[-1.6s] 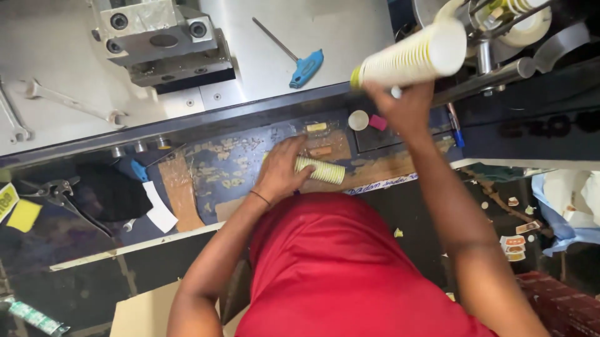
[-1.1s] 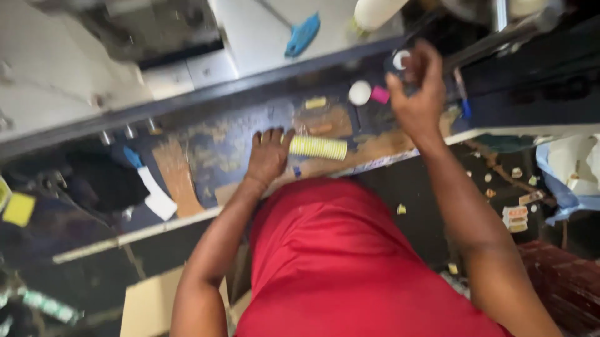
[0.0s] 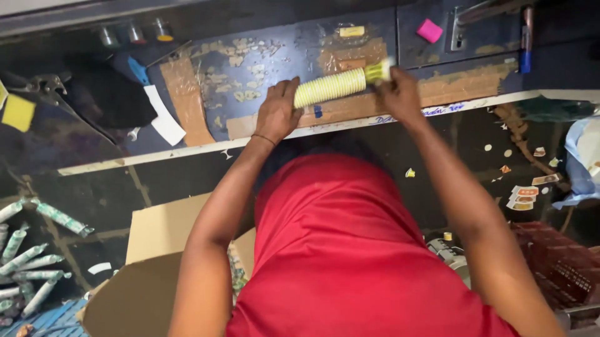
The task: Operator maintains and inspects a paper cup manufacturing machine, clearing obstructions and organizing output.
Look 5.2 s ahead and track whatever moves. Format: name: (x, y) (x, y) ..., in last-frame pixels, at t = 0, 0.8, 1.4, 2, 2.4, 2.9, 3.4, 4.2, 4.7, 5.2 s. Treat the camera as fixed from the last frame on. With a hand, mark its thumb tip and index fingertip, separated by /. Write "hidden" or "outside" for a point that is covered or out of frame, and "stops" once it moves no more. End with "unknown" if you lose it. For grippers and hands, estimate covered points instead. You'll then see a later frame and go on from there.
stack of yellow paper cups: (323, 89) (330, 101) (344, 108) (319, 120) (310, 112) (307, 106) (334, 95) (291, 134) (329, 138) (303, 114)
single yellow paper cup: (379, 71) hidden hidden hidden hidden (387, 32) stops
left hand: (297, 112)/(295, 75) (298, 119)/(297, 91) (316, 132)/(307, 93) (321, 143)/(305, 103) (317, 139)/(300, 98) (308, 129)/(294, 93) (314, 135)/(298, 88) (308, 157)/(281, 116) (307, 156)/(291, 108) (293, 141)/(282, 105)
right hand: (379, 80)/(379, 74) (375, 111)/(368, 98) (352, 116)/(422, 63) (421, 90)/(414, 56) (384, 53)/(430, 28) (346, 89)/(390, 40) (347, 104)/(379, 46) (405, 123)/(386, 86) (313, 155)/(337, 95) unknown

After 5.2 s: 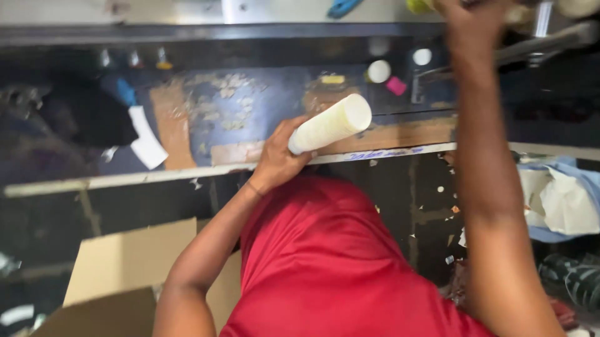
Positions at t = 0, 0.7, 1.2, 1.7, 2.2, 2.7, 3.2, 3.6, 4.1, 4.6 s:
stack of yellow paper cups: (327, 126) (349, 114) (291, 127) (266, 123) (270, 116) (260, 127) (263, 135) (267, 129) (317, 116) (319, 116)
short stack of yellow paper cups: hidden hidden hidden (350, 80) (380, 43) stops
single yellow paper cup: hidden hidden hidden hidden hidden (350, 120) (333, 125) hidden hidden hidden
left hand: (315, 152)/(307, 117) (286, 138)/(288, 113) (311, 140)/(309, 111) (324, 130)/(323, 104) (323, 126)/(329, 99) (308, 141)/(318, 119) (305, 142)/(316, 120) (313, 140)/(329, 116) (301, 132)/(295, 99) (506, 159)/(526, 143)

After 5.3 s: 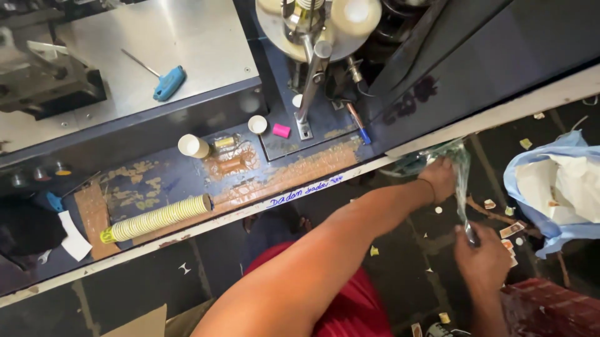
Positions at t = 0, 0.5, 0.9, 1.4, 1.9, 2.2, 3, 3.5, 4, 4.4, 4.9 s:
clear plastic sleeve with green print: (462, 192) (491, 255) (301, 216) (236, 242) (232, 237) (207, 242) (188, 274) (177, 275) (170, 248) (162, 227) (174, 268)
orange paper cup: (356, 11) (356, 11) (356, 11) (356, 11) (342, 14) (330, 16) (285, 190) (269, 162) (245, 197) stops
left hand: (442, 193)/(442, 181) (435, 214)/(447, 191) (298, 223)/(300, 218) (216, 228)/(222, 218) (206, 246)/(215, 250) (185, 248)/(191, 254) (163, 304)/(164, 305) (149, 291)/(151, 287) (146, 269)/(149, 267) (129, 255)/(134, 251) (173, 282)/(171, 277)
right hand: (458, 227)/(468, 222) (400, 254)/(403, 246) (309, 219)/(311, 213) (239, 220)/(243, 224) (254, 157)/(260, 154) (321, 28)/(325, 24) (282, 194)/(272, 187) (268, 169)/(271, 166) (242, 177)/(241, 166) (238, 173)/(237, 166) (178, 287)/(175, 270)

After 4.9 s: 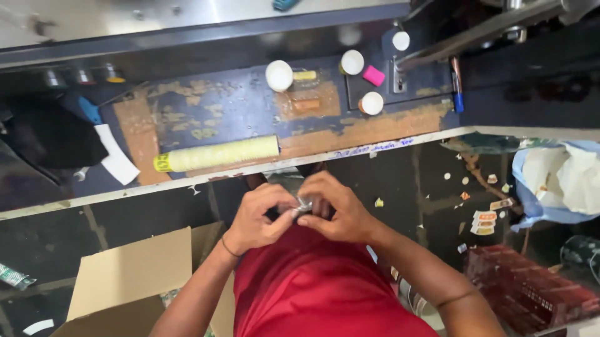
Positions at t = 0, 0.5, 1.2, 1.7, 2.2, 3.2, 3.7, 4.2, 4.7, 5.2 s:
stack of yellow paper cups: (217, 154) (217, 154) (209, 194) (226, 179) (217, 157) (230, 148) (252, 183) (251, 210) (237, 197) (375, 256)
clear plastic sleeve with green print: (294, 195) (259, 225) (180, 226) (216, 206) (196, 202) (233, 161) (253, 177) (275, 208) (287, 206) (377, 260)
left hand: (291, 211)/(292, 205) (250, 230)/(251, 227) (187, 206)/(185, 189) (180, 190)/(173, 167) (203, 189)/(187, 150) (208, 127)/(211, 125) (244, 176)/(247, 149) (282, 223)/(287, 190) (287, 216)/(285, 209) (329, 164)/(335, 164)
right hand: (299, 219)/(297, 198) (265, 250)/(275, 237) (197, 253)/(201, 248) (269, 181)/(263, 151) (244, 165)/(244, 136) (239, 136)/(237, 136) (304, 126)/(305, 125) (292, 228)/(294, 224) (311, 213)/(318, 210) (343, 164)/(335, 182)

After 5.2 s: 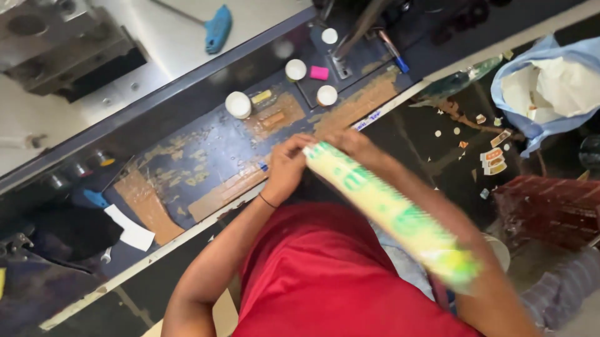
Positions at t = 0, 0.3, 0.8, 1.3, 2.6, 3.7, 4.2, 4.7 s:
stack of yellow paper cups: (392, 213) (319, 143) (373, 129) (352, 128) hidden (296, 315) (302, 332) (248, 316)
clear plastic sleeve with green print: (392, 213) (316, 136) (368, 130) (352, 128) hidden (296, 315) (302, 332) (248, 316)
left hand: (313, 153)/(317, 150) (309, 136)/(311, 132) (317, 149)/(321, 150) (362, 122)/(365, 114) (293, 203)/(284, 205) (290, 248)/(285, 249) (298, 267)/(292, 267) (265, 256)/(260, 253)
right hand: (324, 148)/(327, 166) (321, 142)/(322, 142) (336, 138)/(340, 131) (348, 146)/(339, 120) (378, 65)/(382, 63) (324, 4)/outside outside unknown

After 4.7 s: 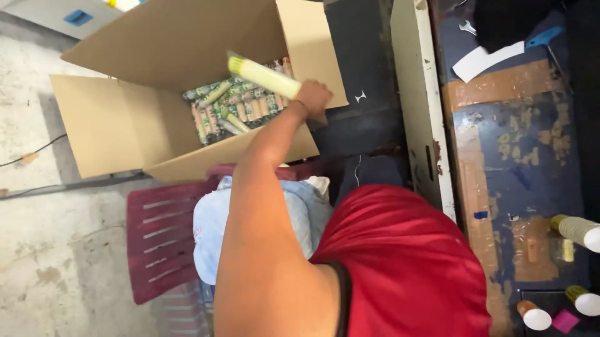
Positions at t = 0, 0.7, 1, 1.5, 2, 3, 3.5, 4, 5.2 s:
left hand: (318, 103)/(321, 99) (524, 135)/(537, 125) (571, 83)/(564, 68) outside/(592, 77) (543, 190)/(522, 185) (519, 196)/(505, 184) (516, 194)/(504, 183) (519, 192)/(504, 182) (514, 193)/(500, 183)

